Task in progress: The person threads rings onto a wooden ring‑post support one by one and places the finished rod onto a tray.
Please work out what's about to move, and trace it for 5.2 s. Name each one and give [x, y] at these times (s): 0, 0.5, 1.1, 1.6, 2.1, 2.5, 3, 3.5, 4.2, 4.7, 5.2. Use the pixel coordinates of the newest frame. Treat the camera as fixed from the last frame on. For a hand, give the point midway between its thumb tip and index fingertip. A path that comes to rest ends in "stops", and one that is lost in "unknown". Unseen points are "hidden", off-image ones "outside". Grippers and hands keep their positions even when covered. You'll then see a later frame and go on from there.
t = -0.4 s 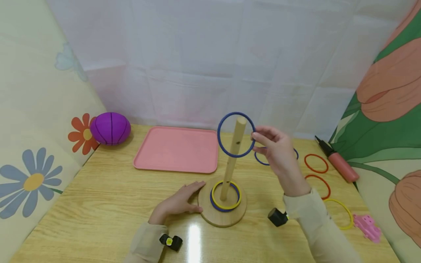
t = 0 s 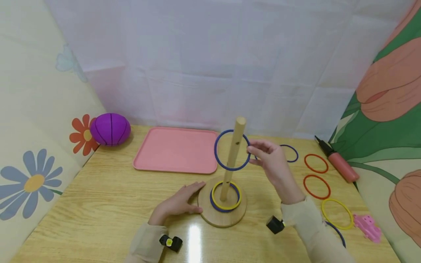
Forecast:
blue plastic ring: [232, 150] [230, 165] [226, 188] [226, 195] stops
right hand: [235, 145] [229, 159] [225, 178] [223, 184] [223, 184] [225, 185] [244, 180] [275, 185] [295, 207] [295, 215] [298, 220]

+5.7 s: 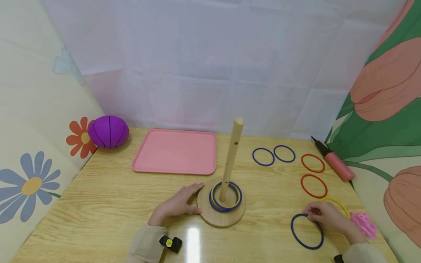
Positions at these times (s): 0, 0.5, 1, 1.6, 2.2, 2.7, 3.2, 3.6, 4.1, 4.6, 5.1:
blue plastic ring: [307, 232] [296, 215] [280, 184] [263, 156] [249, 131] [241, 139] [230, 170] [227, 185] [227, 193] stops
right hand: [290, 215] [285, 202] [274, 175] [261, 149] [253, 130] [245, 140] [231, 166] [226, 179] [225, 184] [225, 186] [236, 179]

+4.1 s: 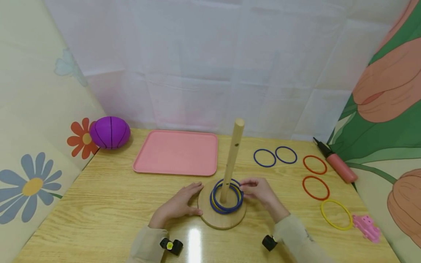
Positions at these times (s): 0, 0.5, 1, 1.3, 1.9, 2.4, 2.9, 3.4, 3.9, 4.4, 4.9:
yellow plastic ring: [337, 215] [337, 215] [337, 215] [337, 215] [337, 215] [337, 215] [336, 216] [330, 215] [319, 204] [299, 186] [287, 160]
right hand: [226, 186] [226, 188] [237, 180] [255, 174] [295, 178] [311, 193] [315, 199] [315, 200] [309, 191] [291, 172] [282, 149]

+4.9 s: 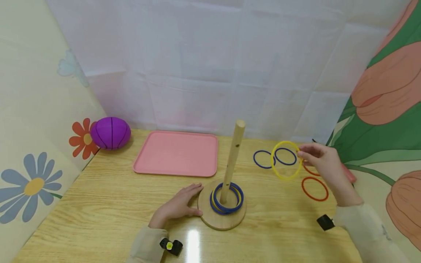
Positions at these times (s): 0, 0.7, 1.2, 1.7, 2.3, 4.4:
yellow plastic ring: [287, 161] [266, 137] [248, 133] [241, 147] [236, 165] [232, 198]
right hand: [282, 150] [265, 130] [252, 128] [244, 142] [236, 160] [232, 186]

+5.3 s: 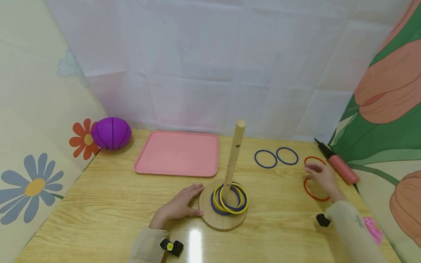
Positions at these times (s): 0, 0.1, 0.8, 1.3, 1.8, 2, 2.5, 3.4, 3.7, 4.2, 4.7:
red plastic ring: [317, 188] [317, 188] [317, 188] [313, 190] [304, 181] [299, 176] [286, 163] [265, 146] [265, 135] [251, 130] [242, 145]
right hand: [290, 165] [293, 166] [303, 177] [303, 181] [298, 174] [293, 169] [282, 155] [262, 138] [261, 129] [254, 127] [245, 141]

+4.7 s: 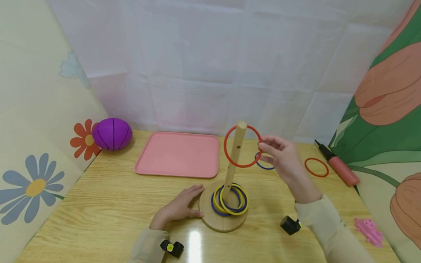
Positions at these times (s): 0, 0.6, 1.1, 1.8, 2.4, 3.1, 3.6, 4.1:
red plastic ring: [243, 146] [237, 165] [235, 182] [235, 196] stops
right hand: [246, 142] [238, 160] [233, 176] [231, 187] [232, 185] [257, 157] [259, 157] [256, 162]

